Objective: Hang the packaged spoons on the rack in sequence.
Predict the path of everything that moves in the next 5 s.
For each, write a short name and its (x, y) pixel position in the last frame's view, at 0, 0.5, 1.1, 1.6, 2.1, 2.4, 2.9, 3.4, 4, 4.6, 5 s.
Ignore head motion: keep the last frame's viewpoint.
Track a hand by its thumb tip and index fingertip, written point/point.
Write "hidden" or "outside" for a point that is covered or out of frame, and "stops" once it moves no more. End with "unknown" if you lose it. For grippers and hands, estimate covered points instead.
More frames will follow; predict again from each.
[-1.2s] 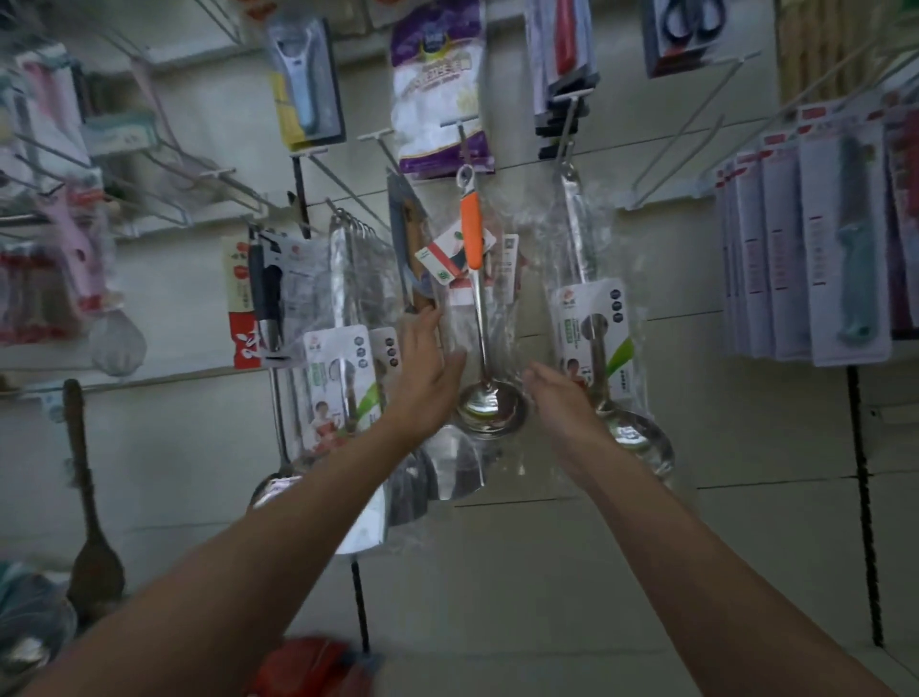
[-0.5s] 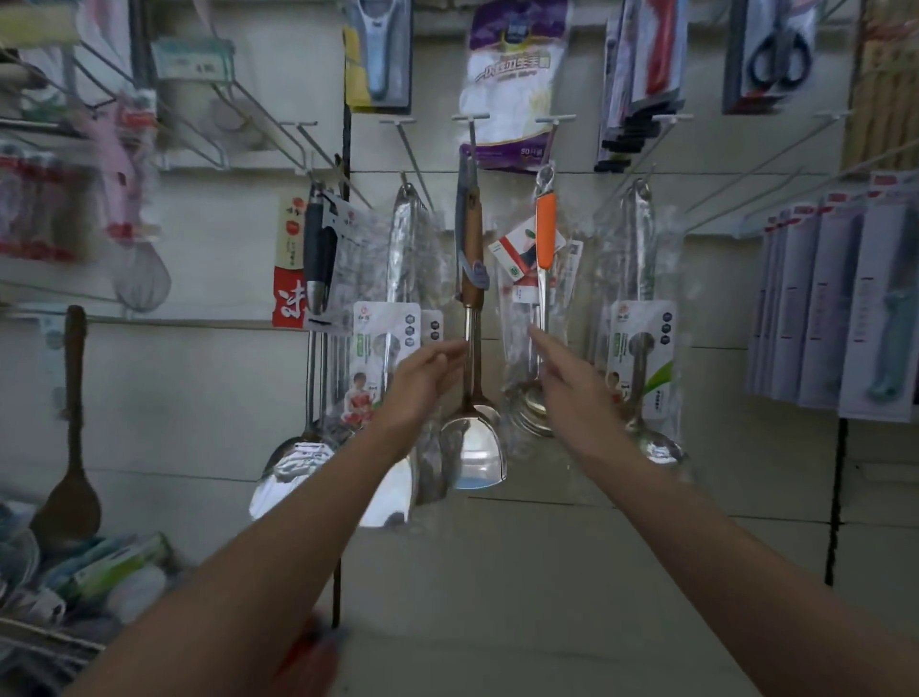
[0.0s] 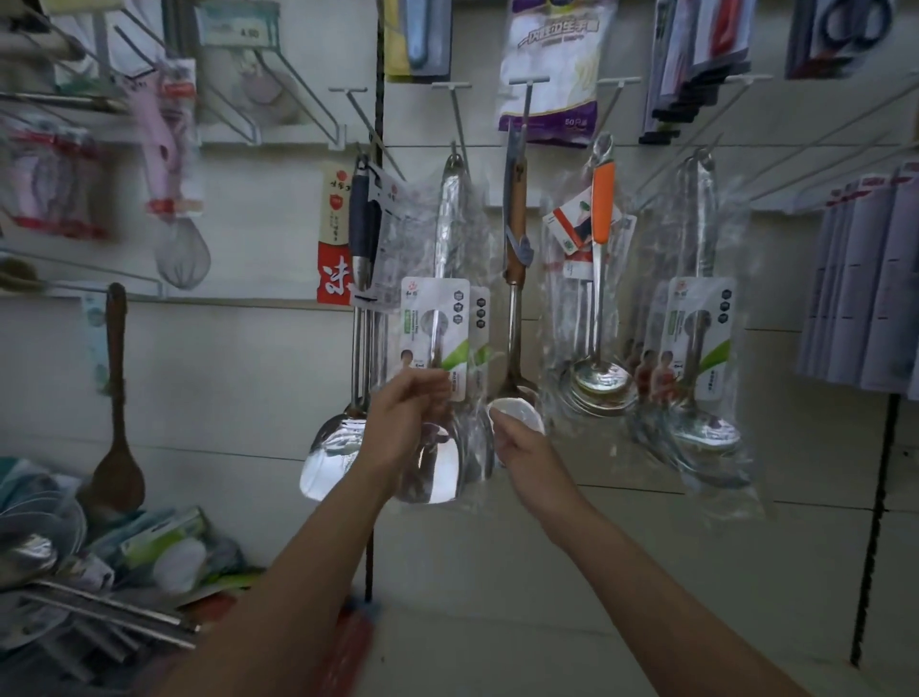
bunch of plastic-wrapped steel spatulas: (439, 333) (436, 330) (434, 332) (424, 327) (411, 322) (416, 325) (432, 325) (410, 324) (425, 325) (441, 328) (453, 331)
left hand: (425, 404)/(449, 381) (442, 401)/(428, 382) (420, 424)/(404, 375) (458, 455)/(485, 439) (410, 480)/(436, 471) (418, 484)/(437, 473) (491, 481)/(497, 452) (454, 489)/(433, 463) (482, 497)/(476, 457) (412, 424)/(375, 382) (416, 417)/(397, 385)
right hand: (497, 439)/(482, 407) (457, 457)/(439, 415) (483, 465)/(457, 438) (478, 456)/(473, 431) (481, 487)/(477, 448) (514, 486)/(517, 458) (508, 493)/(528, 450) (497, 491)/(529, 454) (493, 494)/(513, 448) (451, 460)/(492, 419) (469, 464)/(480, 427)

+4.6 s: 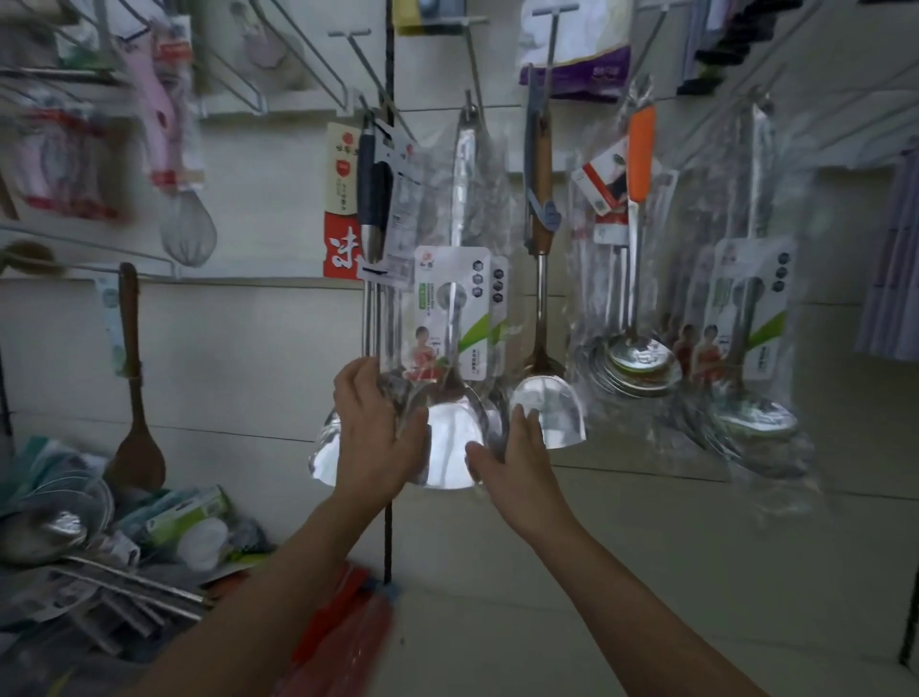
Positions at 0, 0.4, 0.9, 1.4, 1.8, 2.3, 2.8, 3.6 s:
wooden-handled steel spatula: (541, 270) (541, 270) (541, 270) (541, 270) (541, 270) (541, 270) (541, 267) (575, 257)
left hand: (424, 405)/(385, 360) (429, 398)/(409, 363) (400, 423)/(333, 386) (403, 421)/(341, 387) (402, 424)/(326, 390) (386, 363)/(354, 341) (556, 394)/(570, 360) (609, 428)/(612, 383)
right hand: (467, 442)/(511, 399) (487, 447)/(499, 408) (464, 449)/(498, 375) (463, 447)/(502, 372) (471, 456)/(494, 423) (484, 456)/(510, 426) (577, 403)/(561, 372) (658, 432)/(623, 407)

